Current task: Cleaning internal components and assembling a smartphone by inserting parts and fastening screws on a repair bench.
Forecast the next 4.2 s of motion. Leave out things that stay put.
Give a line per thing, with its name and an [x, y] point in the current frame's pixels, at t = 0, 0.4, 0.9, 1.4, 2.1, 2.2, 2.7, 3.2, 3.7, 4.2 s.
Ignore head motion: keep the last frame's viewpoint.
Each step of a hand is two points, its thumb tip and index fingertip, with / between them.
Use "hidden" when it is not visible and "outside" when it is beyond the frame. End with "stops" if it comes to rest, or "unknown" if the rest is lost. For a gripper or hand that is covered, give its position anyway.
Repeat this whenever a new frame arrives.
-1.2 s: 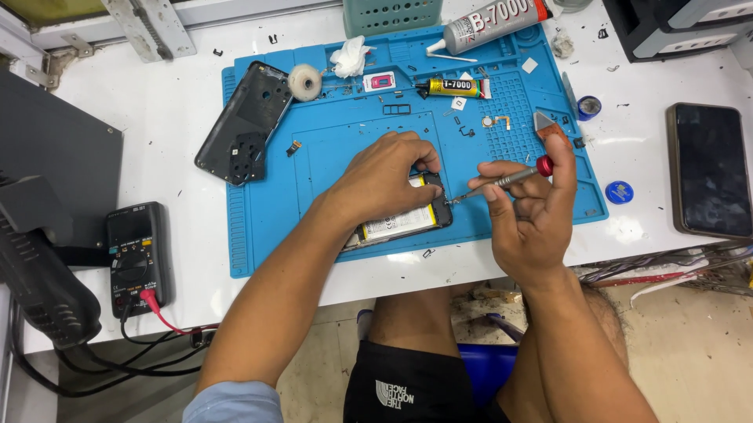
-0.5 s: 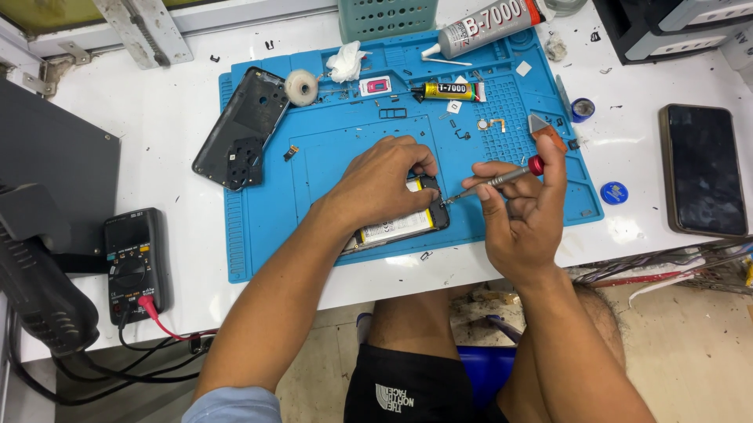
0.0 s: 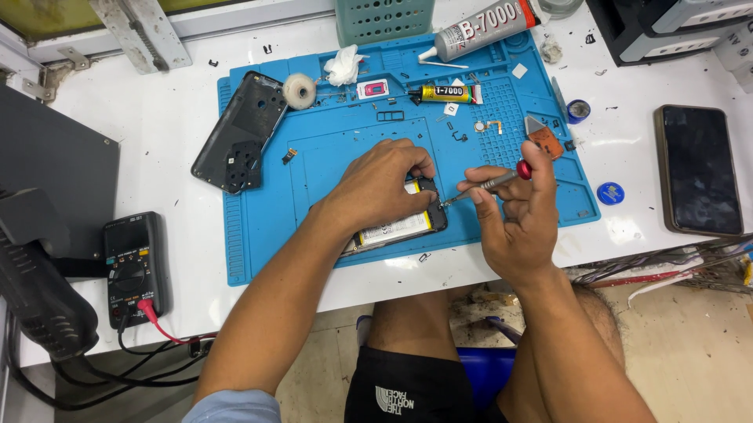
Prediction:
silver precision screwdriver with red cap: [489, 184] [467, 173] [468, 174] [470, 172] [474, 175] [481, 171] [510, 162] [532, 160] [526, 166] [483, 169]
left hand: [428, 199]/[429, 180] [424, 200]/[428, 181] [424, 200]/[429, 182] [424, 200]/[429, 182] [428, 207]/[435, 202] [429, 210]/[438, 204] [443, 193]/[450, 194] [457, 172]/[461, 182] [451, 178]/[453, 187] [419, 167]/[425, 164]
right hand: [476, 194]/[525, 146] [458, 181]/[477, 133] [454, 180]/[478, 133] [445, 180]/[479, 134] [464, 181]/[492, 137] [466, 179]/[498, 135] [494, 162]/[549, 117] [525, 152]/[581, 121] [507, 168]/[578, 132] [468, 174]/[512, 132]

